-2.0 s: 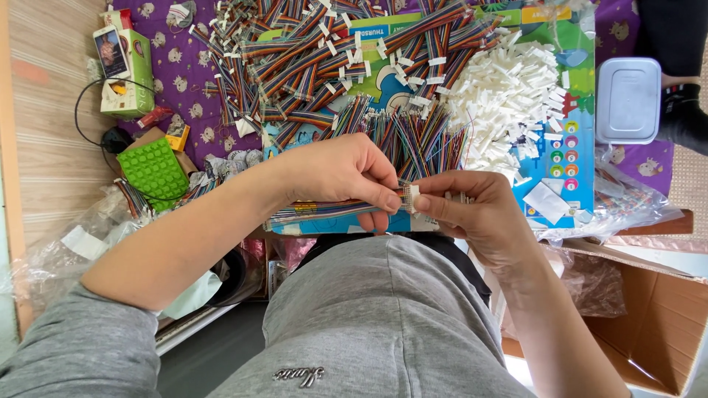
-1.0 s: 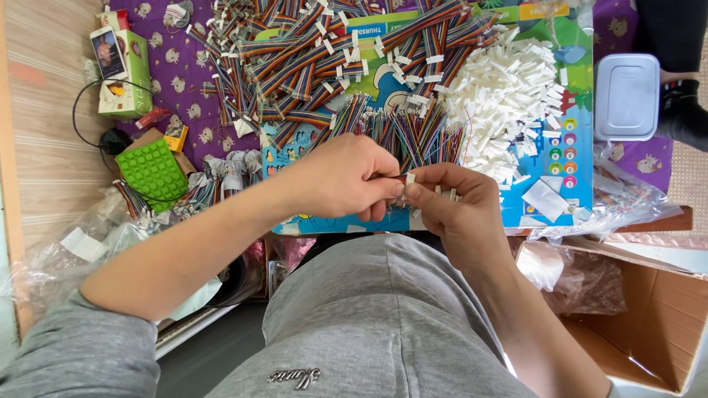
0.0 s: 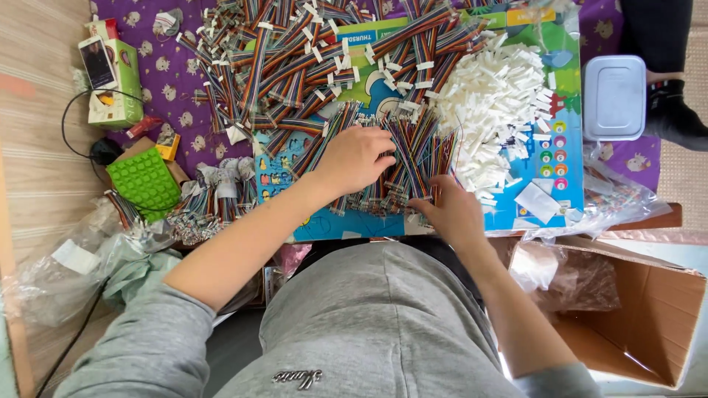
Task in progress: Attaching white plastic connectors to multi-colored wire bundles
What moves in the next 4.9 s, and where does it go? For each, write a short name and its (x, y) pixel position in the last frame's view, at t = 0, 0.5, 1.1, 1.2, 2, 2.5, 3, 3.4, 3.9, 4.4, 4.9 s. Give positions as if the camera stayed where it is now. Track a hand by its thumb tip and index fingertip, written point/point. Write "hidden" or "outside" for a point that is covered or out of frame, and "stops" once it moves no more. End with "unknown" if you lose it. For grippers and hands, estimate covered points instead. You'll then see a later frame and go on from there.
rainbow ribbon cable: hidden (415, 157) (425, 152) (434, 159) (391, 138) (391, 164) (380, 217) (378, 220) (378, 188) (348, 217) (346, 223)
handful of white plastic connectors: (445, 217) (452, 236) (452, 234) (451, 238) hidden hidden hidden hidden hidden (434, 198) (434, 209)
left hand: (394, 158)/(395, 152) (419, 168)/(437, 169) (420, 176)/(410, 183) (426, 179)/(422, 179) (418, 173)/(418, 173) (403, 107)/(413, 110) (422, 179)/(425, 185) (424, 186)/(426, 191) (419, 168)/(425, 171) (401, 199)/(403, 203) (396, 211)/(397, 216)
right hand: (410, 201)/(432, 185) (429, 193)/(435, 205) (436, 196)/(422, 210) (423, 201)/(413, 207) (411, 205)/(409, 215) (418, 222)/(409, 223) (415, 148)/(410, 152) (416, 153)/(411, 152) (429, 145)/(425, 145) (420, 180)/(411, 166) (409, 191)/(404, 177)

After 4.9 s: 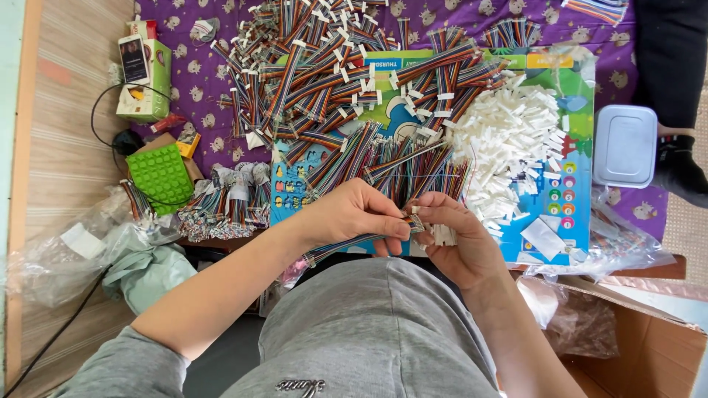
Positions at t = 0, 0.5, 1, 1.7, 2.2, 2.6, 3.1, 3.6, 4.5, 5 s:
white plastic connector: (416, 218) (422, 226) (415, 225) (421, 230) (420, 233) (419, 235) (421, 232) (420, 231) (410, 235) (410, 223)
handful of white plastic connectors: (442, 233) (443, 227) (441, 225) (462, 252) (463, 258) (464, 259) (464, 256) (460, 257) (445, 239) (445, 233)
left hand: (408, 231)/(408, 236) (413, 248)/(412, 252) (413, 251)/(414, 258) (405, 243)/(403, 248) (402, 246)/(401, 253) (401, 247)/(401, 254) (402, 245)/(400, 253) (403, 241)/(402, 248) (399, 242)/(404, 252) (401, 228)/(392, 245)
right hand: (420, 213)/(417, 199) (418, 227)/(410, 200) (415, 231)/(405, 211) (429, 238)/(420, 219) (431, 242)/(420, 223) (429, 243)/(416, 225) (428, 240)/(420, 222) (426, 239)/(418, 222) (410, 240)/(409, 230) (408, 226)/(408, 218)

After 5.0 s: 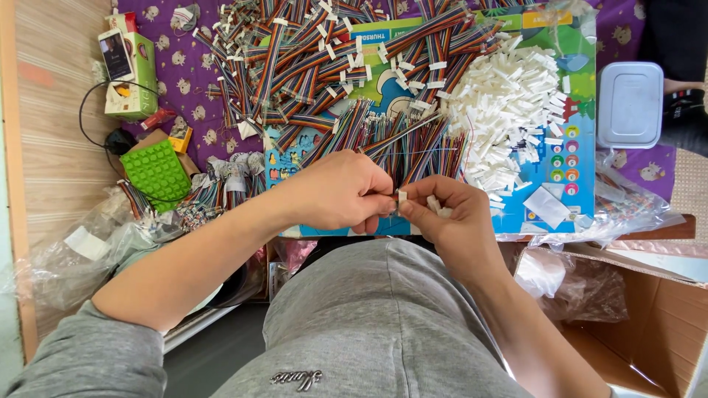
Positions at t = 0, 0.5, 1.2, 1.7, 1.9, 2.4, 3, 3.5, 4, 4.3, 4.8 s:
rainbow ribbon cable: (348, 209) (371, 184) hidden hidden hidden hidden hidden hidden hidden hidden hidden
rainbow ribbon cable: (404, 132) (404, 132) (406, 125) (411, 114) (392, 104) (399, 112) (387, 104) (396, 114) (374, 154) (379, 207) (379, 208)
white plastic connector: (402, 199) (403, 179) hidden hidden hidden hidden hidden hidden hidden hidden hidden
left hand: (391, 205)/(385, 223) (391, 187)/(380, 201) (387, 141)/(378, 142) (406, 167)/(414, 167) (409, 166)/(412, 153) (416, 167)/(419, 166) (406, 156)/(413, 157) (407, 158)/(414, 153) (363, 97)/(379, 94) (410, 180)/(407, 182) (412, 178)/(413, 177)
right hand: (400, 202)/(400, 194) (402, 186)/(404, 182) (406, 176)/(397, 181) (397, 173)/(398, 179) (398, 188)/(398, 190) (403, 188)/(400, 193) (400, 178)/(400, 184) (405, 189)/(409, 196) (403, 218)/(403, 218) (417, 146)/(408, 160) (406, 140)/(401, 153)

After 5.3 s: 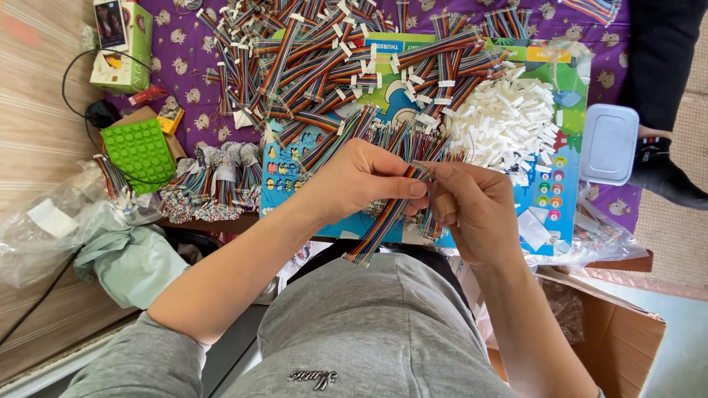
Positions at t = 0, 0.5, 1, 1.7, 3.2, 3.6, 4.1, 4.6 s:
rainbow ribbon cable: (385, 217) (385, 224) (372, 230) (360, 226) (353, 198) (353, 204) (359, 208) (363, 206)
white plastic connector: hidden hidden hidden (402, 192) (417, 201) stops
handful of white plastic connectors: hidden hidden (435, 208) (424, 222) (448, 228) (453, 209) (449, 219) (451, 216)
left hand: (424, 192)/(425, 193) (432, 197)/(430, 198) (412, 214)/(416, 213) (402, 216)/(407, 215) (399, 212)/(399, 214) (398, 210)/(402, 216) (397, 217)/(401, 223) (394, 206)/(400, 217)
right hand: (439, 167)/(422, 166) (438, 162)/(431, 163) (432, 193)/(419, 170) (410, 193)/(399, 179) (420, 210)/(412, 195) (416, 213)/(413, 199) (406, 211)/(407, 201) (412, 218)/(412, 207)

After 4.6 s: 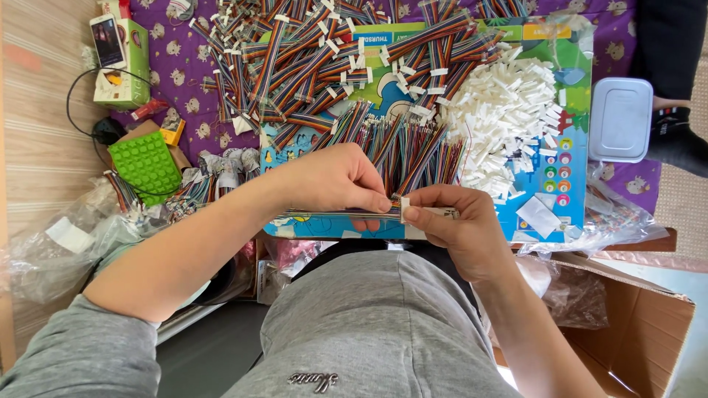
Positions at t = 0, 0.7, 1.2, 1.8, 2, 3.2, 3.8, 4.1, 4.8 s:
rainbow ribbon cable: (343, 213) (364, 207) (377, 193) (322, 58) (334, 65) stops
rainbow ribbon cable: hidden hidden hidden hidden hidden (414, 140) (406, 213) (403, 222) (397, 229)
white plastic connector: (405, 207) (403, 201) (404, 190) (351, 51) (339, 17) stops
handful of white plastic connectors: (447, 212) (444, 210) hidden hidden hidden hidden hidden (492, 191) (493, 192)
left hand: (385, 207)/(393, 218) (390, 201)/(394, 215) (387, 202)/(383, 219) (360, 93)/(365, 83) (395, 163)/(386, 161) (430, 195)/(436, 187) (444, 188)/(443, 196) (438, 203)/(437, 207) (439, 209)/(439, 213)
right hand: (407, 217)/(407, 206) (400, 204)/(402, 196) (401, 199)/(404, 194) (467, 163)/(458, 169) (477, 178)/(469, 186) (419, 213)/(419, 218) (457, 165)/(443, 181) (450, 164)/(441, 189) (446, 172)/(439, 182)

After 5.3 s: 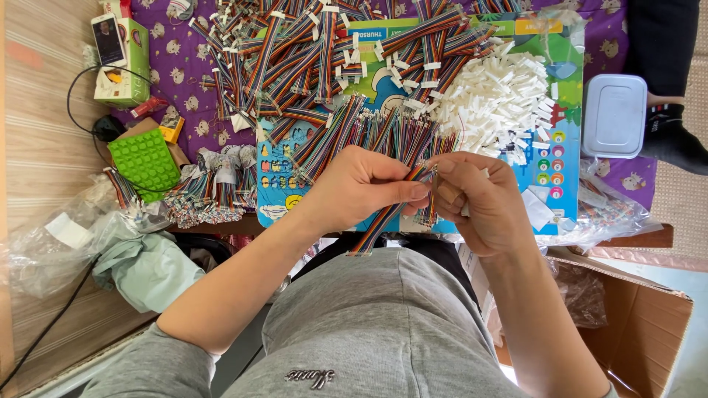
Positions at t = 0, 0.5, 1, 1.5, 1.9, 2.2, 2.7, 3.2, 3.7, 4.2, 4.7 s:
rainbow ribbon cable: (386, 212) (386, 218) (388, 217) (385, 217) (375, 200) (374, 186) (362, 196) (357, 201) (354, 205) (348, 210) (335, 216)
white plastic connector: hidden hidden hidden hidden hidden (453, 167) (422, 173) (415, 188) (425, 196) (420, 202) (410, 204)
handful of white plastic connectors: (473, 193) (472, 189) (471, 184) (469, 180) (474, 174) (451, 191) (442, 187) (446, 197) (466, 222) (463, 226) hidden
left hand: (426, 192)/(423, 202) (426, 196)/(426, 198) (426, 198)/(426, 200) (425, 196)/(423, 200) (428, 169)/(428, 178) (416, 158)/(420, 163) (402, 176)/(407, 178) (403, 196)/(407, 197) (404, 209)/(407, 211) (401, 214)/(404, 216) (391, 215)/(397, 222)
right hand: (439, 165)/(430, 170) (438, 150)/(434, 186) (425, 142)/(412, 178) (425, 150)/(415, 171) (438, 135)/(423, 150) (468, 139)/(418, 132) (412, 183)/(409, 163) (419, 196)/(408, 181) (431, 203)/(420, 187) (425, 208)/(416, 190) (416, 214)/(411, 196)

